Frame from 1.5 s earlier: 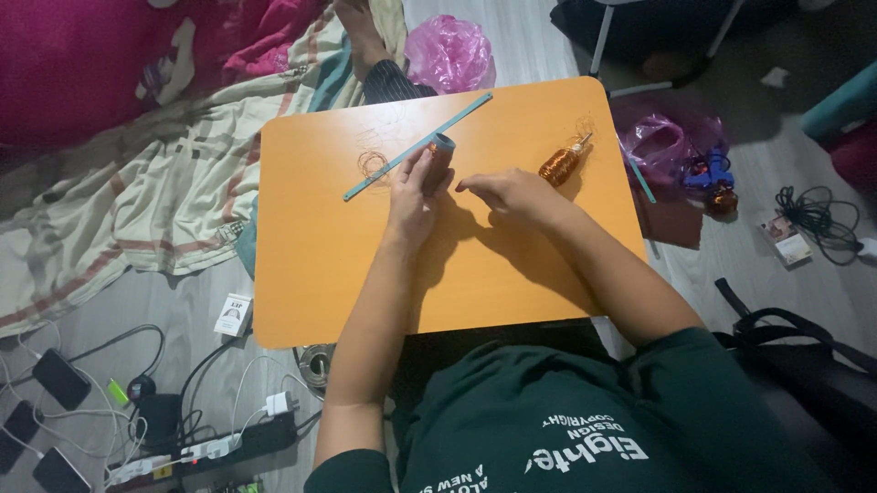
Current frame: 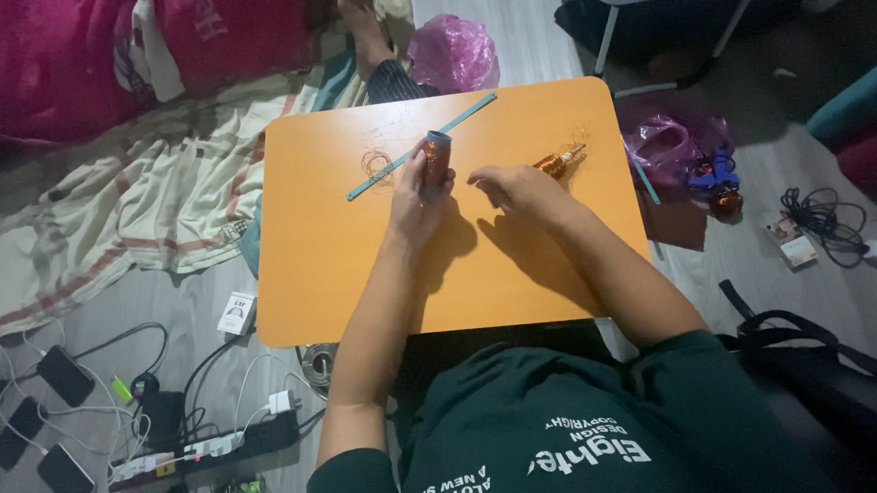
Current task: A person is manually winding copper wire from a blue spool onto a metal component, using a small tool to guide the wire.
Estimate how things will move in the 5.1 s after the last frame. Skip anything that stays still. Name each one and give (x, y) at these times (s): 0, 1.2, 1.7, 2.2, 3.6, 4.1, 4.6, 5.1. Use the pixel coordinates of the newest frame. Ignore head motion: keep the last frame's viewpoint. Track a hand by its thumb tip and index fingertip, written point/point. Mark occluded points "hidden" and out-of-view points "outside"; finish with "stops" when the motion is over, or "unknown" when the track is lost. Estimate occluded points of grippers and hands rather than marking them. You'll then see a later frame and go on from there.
blue spool wound with copper wire: (434, 162) (435, 172) (445, 165) (455, 162) (455, 167) (449, 168) stops
left hand: (420, 149)/(431, 140) (441, 157)/(438, 159) (423, 151)/(455, 157) (462, 171)/(453, 147) (456, 181)/(442, 162) (461, 181)/(446, 144) (459, 178)/(433, 151) (460, 183)/(440, 150)
right hand: (482, 185)/(469, 183) (475, 182)/(498, 191) (478, 177)/(495, 184) (479, 183)/(489, 183) (485, 174)/(481, 175) (482, 176)/(476, 174) stops

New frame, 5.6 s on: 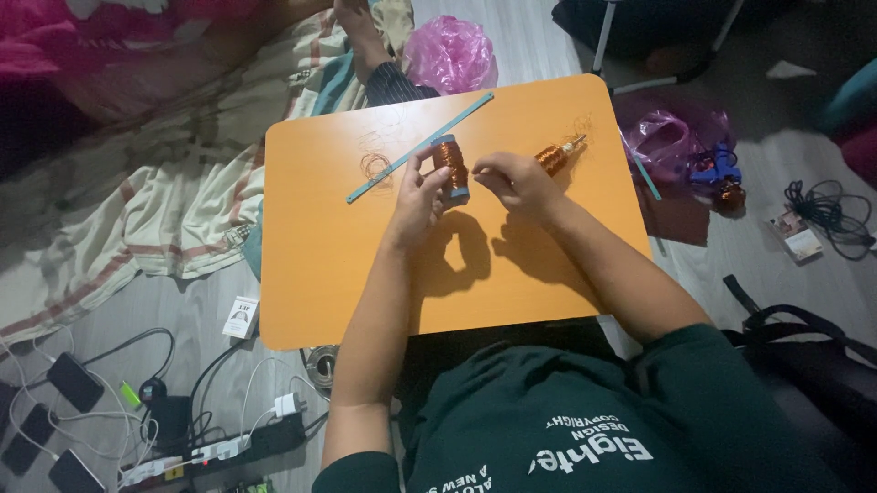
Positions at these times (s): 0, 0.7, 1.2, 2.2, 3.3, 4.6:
blue spool wound with copper wire: (449, 170) (424, 170) (442, 170) (441, 168) (440, 176) (435, 173)
left hand: (448, 170)/(436, 146) (443, 169)/(433, 164) (441, 168)/(444, 154) (455, 169)/(432, 161) (442, 166)/(447, 158) (450, 172)/(441, 153)
right hand: (474, 176)/(468, 170) (474, 180)/(468, 179) (472, 174)/(477, 175) (477, 183)/(479, 183) (495, 151)/(492, 160) (468, 185)/(460, 181)

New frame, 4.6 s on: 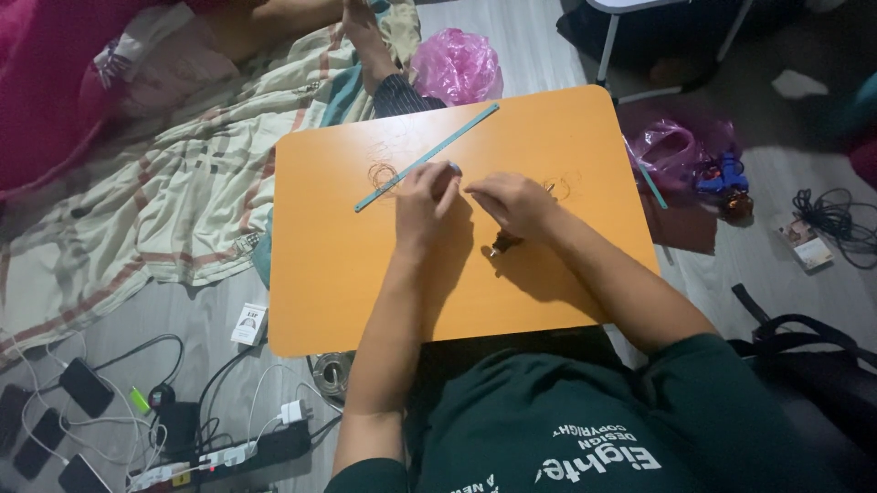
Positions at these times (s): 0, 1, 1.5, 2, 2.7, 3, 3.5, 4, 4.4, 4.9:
blue spool wound with copper wire: (441, 182) (468, 206) (447, 184) (441, 180) (462, 200) (463, 203) (452, 186) (443, 180) stops
metal shaft component with copper winding: (508, 238) (508, 238) (508, 238) (508, 238) hidden hidden hidden (486, 213) stops
left hand: (457, 181)/(448, 162) (487, 218)/(478, 192) (463, 184)/(455, 166) (436, 165)/(435, 154) (468, 195)/(471, 173) (482, 214)/(473, 179) (471, 194)/(471, 174) (458, 175)/(450, 156) (459, 174)/(450, 158) (453, 179)/(443, 156)
right hand: (474, 194)/(467, 190) (487, 184)/(489, 189) (479, 195)/(472, 193) (473, 201)/(476, 200) (484, 186)/(485, 183) (481, 184)/(483, 182) (482, 187)/(483, 182) (477, 197)/(474, 193) stops

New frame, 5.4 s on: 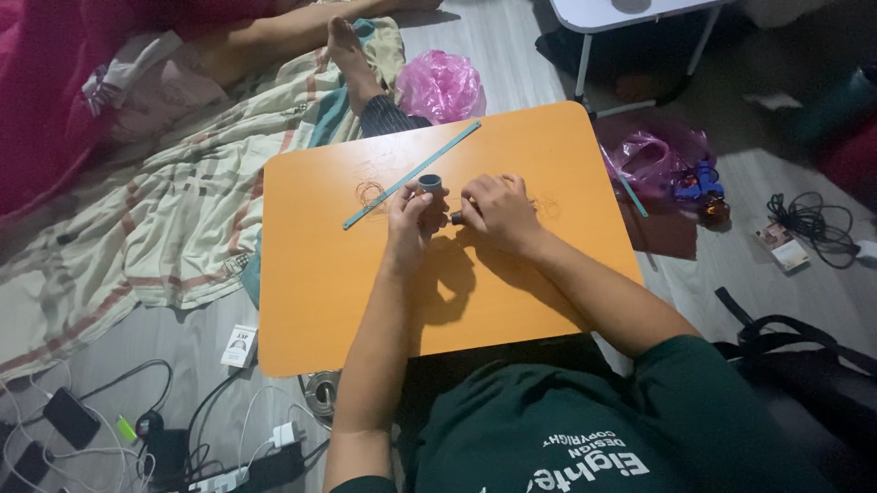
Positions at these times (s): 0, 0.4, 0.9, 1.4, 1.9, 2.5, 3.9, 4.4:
blue spool wound with copper wire: (429, 200) (416, 200) (429, 192) (419, 197) (423, 193) (453, 214) (445, 214) (437, 207)
metal shaft component with copper winding: (463, 218) (468, 221) (467, 225) (465, 227) (471, 231) (480, 235) stops
left hand: (428, 195)/(427, 182) (420, 191)/(418, 184) (407, 179)/(415, 162) (424, 187)/(424, 183) (407, 179)/(429, 178) (472, 232)/(461, 201) (455, 211)/(457, 195) (454, 215)/(443, 190)
right hand: (459, 202)/(466, 200) (467, 192)/(473, 194) (469, 192)/(473, 194) (467, 192)/(472, 194) (466, 191)/(470, 189) (467, 194)/(467, 194) (470, 216)/(467, 214) (464, 196)/(462, 196)

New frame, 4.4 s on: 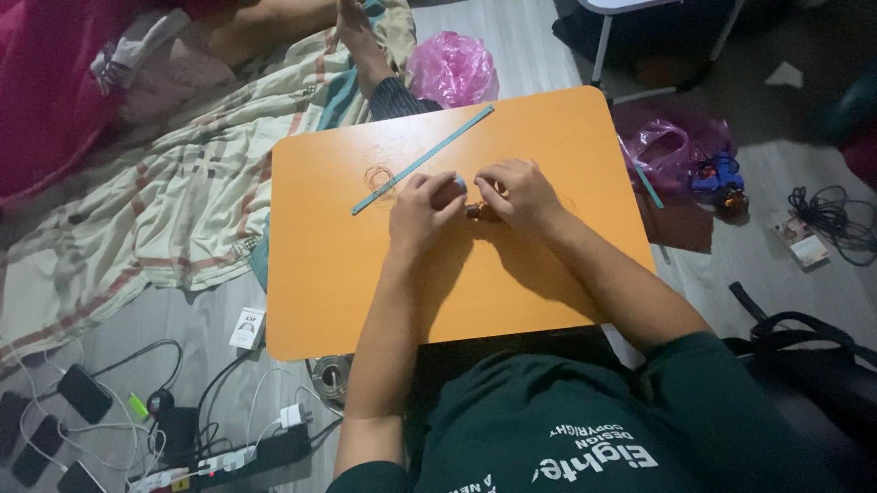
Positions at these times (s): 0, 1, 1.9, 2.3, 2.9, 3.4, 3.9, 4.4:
blue spool wound with copper wire: (448, 192) (453, 202) (430, 166) (453, 183) (443, 185) stops
metal shaft component with copper winding: (484, 211) hidden (477, 207) (475, 208) (474, 210) (459, 212) (461, 211) (471, 210)
left hand: (464, 200)/(454, 174) (462, 205)/(458, 184) (441, 167)/(420, 156) (442, 169)/(449, 170) (440, 176)/(446, 161) (428, 175)/(434, 160) stops

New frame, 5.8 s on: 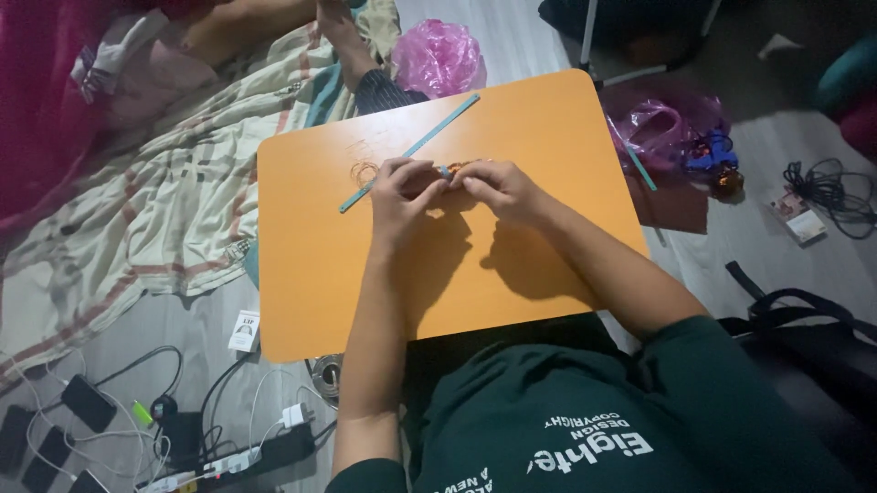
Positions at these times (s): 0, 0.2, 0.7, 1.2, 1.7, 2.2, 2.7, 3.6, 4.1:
blue spool wound with copper wire: (425, 179) (420, 172) (421, 170) (439, 208) (424, 181) (426, 187) (420, 175) (407, 167) (437, 184)
left hand: (448, 183)/(433, 161) (442, 172)/(419, 147) (409, 167)/(420, 149) (459, 223)/(447, 178) (447, 199)/(416, 164) (447, 205)/(394, 152) (422, 189)/(403, 135) (417, 170)/(393, 135) (450, 195)/(447, 149)
right hand: (466, 176)/(452, 180) (456, 196)/(438, 193) (453, 189)/(449, 199) (458, 191)/(462, 198) (469, 178)/(456, 177) (475, 172)/(463, 166) (465, 180)/(458, 177) (457, 182)/(454, 185) (456, 190)/(456, 188)

